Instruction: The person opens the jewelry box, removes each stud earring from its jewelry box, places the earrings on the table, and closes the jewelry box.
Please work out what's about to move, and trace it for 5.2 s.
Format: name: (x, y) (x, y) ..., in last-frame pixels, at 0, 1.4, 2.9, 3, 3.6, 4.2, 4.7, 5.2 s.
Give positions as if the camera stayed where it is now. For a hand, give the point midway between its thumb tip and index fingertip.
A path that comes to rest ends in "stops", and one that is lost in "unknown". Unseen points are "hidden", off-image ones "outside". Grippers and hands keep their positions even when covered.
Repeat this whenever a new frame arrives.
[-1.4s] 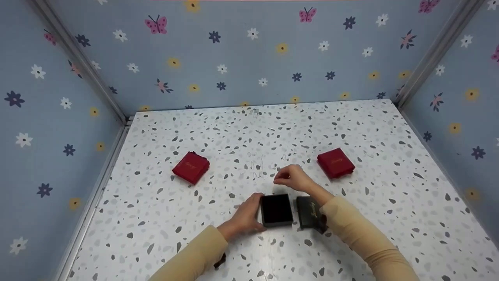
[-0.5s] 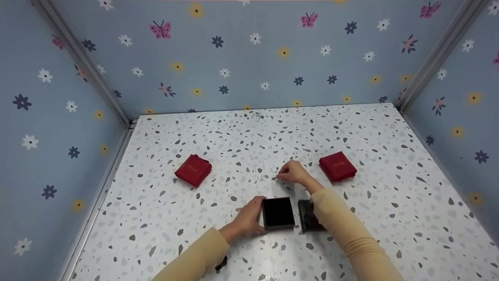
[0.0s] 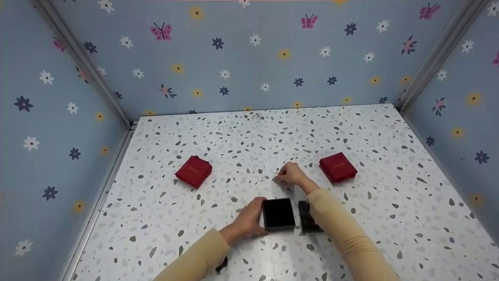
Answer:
dark green jewelry box lid: (309, 217) (309, 217) (309, 217) (313, 217) (311, 216) (310, 216) (304, 215) (293, 213)
right hand: (271, 176) (279, 178) (294, 205) (294, 207) (298, 214) (298, 213) (293, 211) (282, 209)

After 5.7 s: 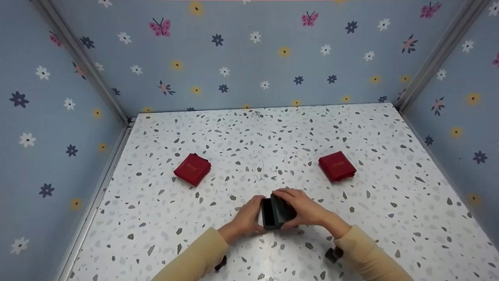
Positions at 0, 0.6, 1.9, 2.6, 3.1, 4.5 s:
dark green jewelry box lid: (283, 210) (276, 211) (272, 214) (272, 215) (272, 214) (284, 213)
left hand: (261, 210) (261, 209) (260, 207) (259, 207) (260, 208) (279, 209)
right hand: (272, 206) (266, 206) (261, 209) (261, 210) (261, 210) (301, 162)

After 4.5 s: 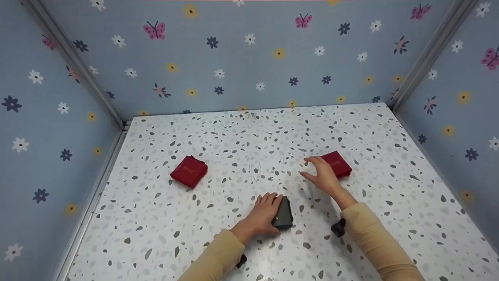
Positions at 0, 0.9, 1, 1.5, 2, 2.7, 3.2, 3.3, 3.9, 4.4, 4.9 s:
dark green jewelry box lid: (281, 213) (282, 214) (282, 214) (274, 212) (259, 209) (228, 211) (206, 213) (202, 213) (189, 216) stops
red jewelry box base: (342, 174) (342, 174) (342, 174) (328, 176) (329, 177) (331, 178) (329, 180) (329, 181) (318, 186) (306, 199) (296, 210)
red jewelry box lid: (335, 164) (335, 164) (327, 164) (327, 163) (327, 163) (328, 165) (326, 165) (325, 166) (318, 176) (308, 188) (297, 199)
left hand: (276, 210) (275, 210) (275, 211) (267, 209) (251, 206) (221, 208) (200, 210) (196, 211) (184, 213) (181, 213) (180, 211)
right hand: (297, 163) (318, 151) (319, 151) (322, 155) (322, 156) (323, 157) (320, 158) (319, 159) (310, 170) (298, 183) (287, 195)

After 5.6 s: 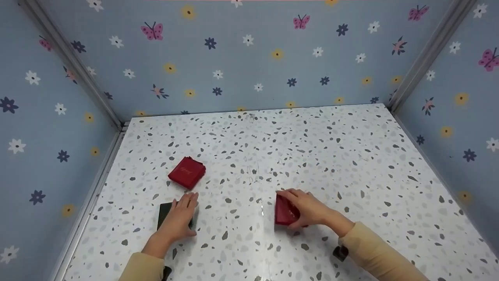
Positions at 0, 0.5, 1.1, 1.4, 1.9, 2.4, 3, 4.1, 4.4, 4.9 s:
red jewelry box base: (286, 221) (278, 224) (271, 225) (270, 226) (269, 227) (269, 226) (269, 226) (270, 226) (270, 226) (271, 220)
red jewelry box lid: (287, 209) (279, 212) (271, 213) (270, 214) (270, 214) (270, 213) (270, 213) (271, 214) (271, 214) (275, 216)
left hand: (192, 208) (212, 209) (233, 208) (242, 207) (251, 208) (254, 207) (256, 206) stops
right hand: (276, 206) (269, 208) (261, 209) (259, 210) (259, 209) (259, 209) (260, 209) (261, 210) (261, 210) (265, 213)

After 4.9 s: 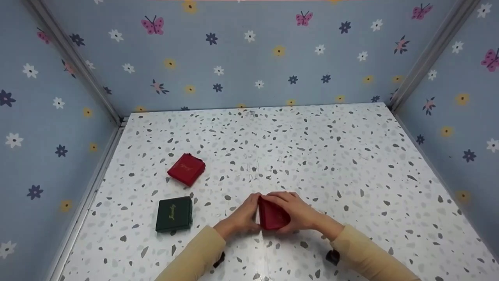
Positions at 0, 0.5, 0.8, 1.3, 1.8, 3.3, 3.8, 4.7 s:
red jewelry box lid: (274, 214) (293, 215) (304, 213) (309, 210) stops
right hand: (265, 210) (281, 214) (291, 210) (296, 207) (296, 207) (272, 204) stops

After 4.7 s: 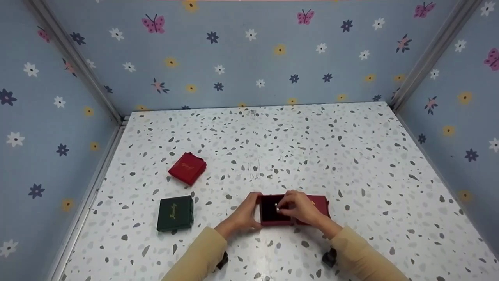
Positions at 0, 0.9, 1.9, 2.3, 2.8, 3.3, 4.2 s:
pearl stud earring: (278, 210) (283, 182) (288, 168) (287, 169) stops
right hand: (272, 206) (277, 178) (284, 164) stops

